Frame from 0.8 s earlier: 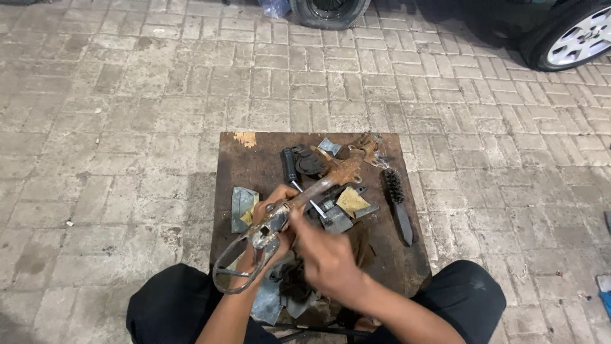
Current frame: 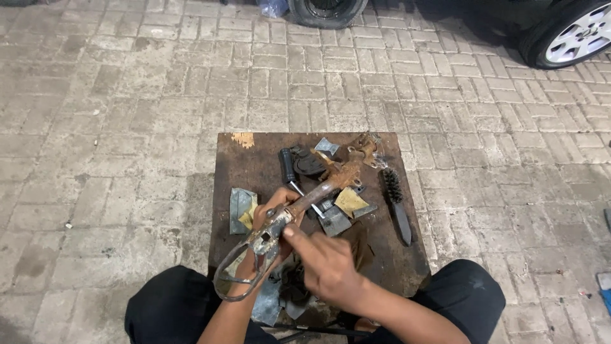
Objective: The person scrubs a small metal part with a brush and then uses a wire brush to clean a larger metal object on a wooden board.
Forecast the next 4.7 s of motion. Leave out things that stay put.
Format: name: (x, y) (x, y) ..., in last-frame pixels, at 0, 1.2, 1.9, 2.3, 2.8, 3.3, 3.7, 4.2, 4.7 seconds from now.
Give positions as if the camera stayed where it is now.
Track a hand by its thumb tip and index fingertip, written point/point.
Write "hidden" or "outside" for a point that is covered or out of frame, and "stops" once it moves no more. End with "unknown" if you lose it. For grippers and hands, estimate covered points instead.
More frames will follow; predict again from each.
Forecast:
left hand: (302, 214)/(301, 208) (298, 210)/(304, 207) (295, 211)/(296, 222) (303, 213)/(300, 209) (302, 204)/(302, 212) (304, 212)/(304, 216) (304, 213)/(290, 226) (304, 207)/(301, 219) (301, 205)/(303, 206)
right hand: (302, 243)/(292, 222) (314, 223)/(301, 198) (325, 211)/(309, 194) (330, 204)/(324, 177) (318, 213)/(312, 189) (317, 216)/(309, 195) (319, 211)/(315, 189) (322, 208)/(317, 186) (308, 210)/(300, 187)

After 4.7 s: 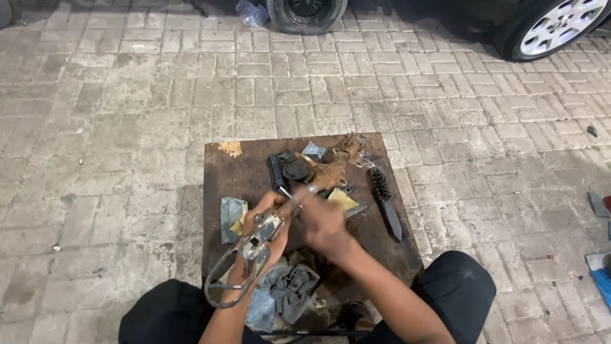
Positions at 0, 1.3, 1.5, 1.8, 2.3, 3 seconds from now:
left hand: (288, 209)/(290, 210) (284, 213)/(284, 210) (280, 211)/(282, 205) (281, 215)/(283, 208) (292, 214)/(285, 221) (289, 219)/(286, 210)
right hand: (296, 213)/(287, 191) (289, 226)/(277, 194) (297, 220)/(279, 187) (303, 214)/(282, 193) (303, 208)/(285, 197) (305, 212)/(279, 193)

